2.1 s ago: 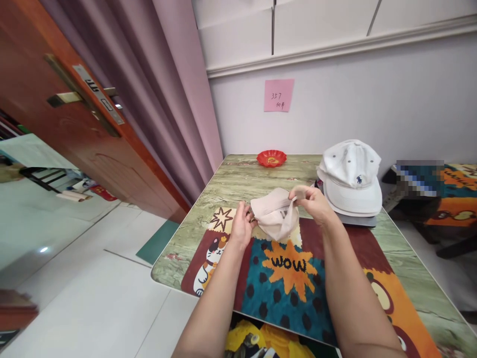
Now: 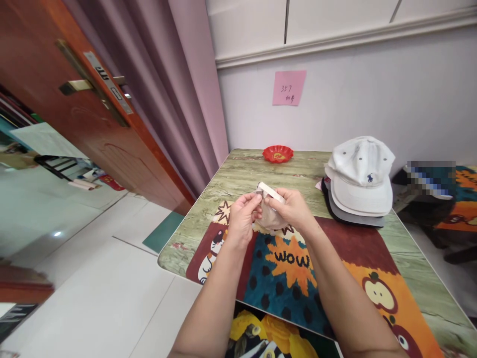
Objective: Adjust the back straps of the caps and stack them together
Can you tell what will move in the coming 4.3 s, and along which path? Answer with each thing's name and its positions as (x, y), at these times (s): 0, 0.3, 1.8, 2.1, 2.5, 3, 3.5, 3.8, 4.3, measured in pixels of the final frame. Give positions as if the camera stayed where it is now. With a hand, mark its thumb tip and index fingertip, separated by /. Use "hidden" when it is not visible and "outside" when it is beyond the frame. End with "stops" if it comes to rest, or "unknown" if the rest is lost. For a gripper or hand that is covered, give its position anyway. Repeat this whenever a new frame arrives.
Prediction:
right hand: (266, 200)/(267, 204) (264, 200)/(267, 206) (270, 198)/(269, 205) (273, 200)/(275, 208) (269, 199)/(269, 202) (271, 200)/(270, 201) (274, 203)/(274, 207) (271, 203)/(271, 207) (275, 203)/(276, 208)

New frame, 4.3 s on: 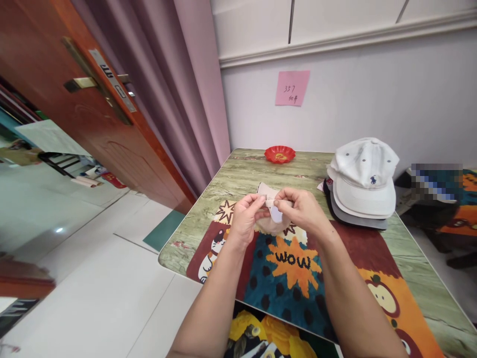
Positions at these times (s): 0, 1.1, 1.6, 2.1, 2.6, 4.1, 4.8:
left hand: (267, 197)/(265, 201) (266, 197)/(268, 200) (269, 199)/(267, 202) (273, 202)/(271, 193) (269, 203)/(273, 197) stops

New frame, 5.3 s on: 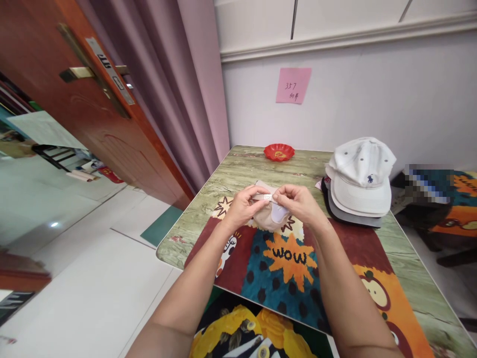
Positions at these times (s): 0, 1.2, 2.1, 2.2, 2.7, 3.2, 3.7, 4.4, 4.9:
beige baseball cap: (271, 211) (271, 209) (274, 196) (275, 185) (274, 200) (298, 202) (289, 191) (360, 171) (367, 159)
left hand: (268, 201)/(270, 195) (262, 199)/(258, 204) (248, 186)/(248, 186) (238, 179)/(241, 175) (233, 175)/(259, 175) (253, 182)/(275, 184) (256, 188)/(266, 194) (264, 213)/(256, 203) (264, 213)/(256, 203)
right hand: (273, 196)/(276, 203) (283, 197)/(281, 202) (301, 187)/(298, 192) (309, 179)/(305, 186) (306, 170)/(283, 175) (337, 170)/(303, 165) (310, 204)/(307, 196) (381, 187)/(380, 184) (396, 178)/(390, 174)

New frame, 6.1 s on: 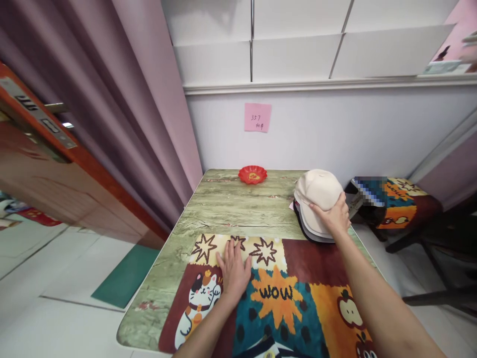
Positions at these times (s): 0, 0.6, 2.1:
left hand: (246, 257)/(241, 243) (257, 218)/(252, 187) (252, 250)/(252, 229)
right hand: (312, 205)/(345, 193) (270, 216)/(276, 187) (276, 237)/(278, 218)

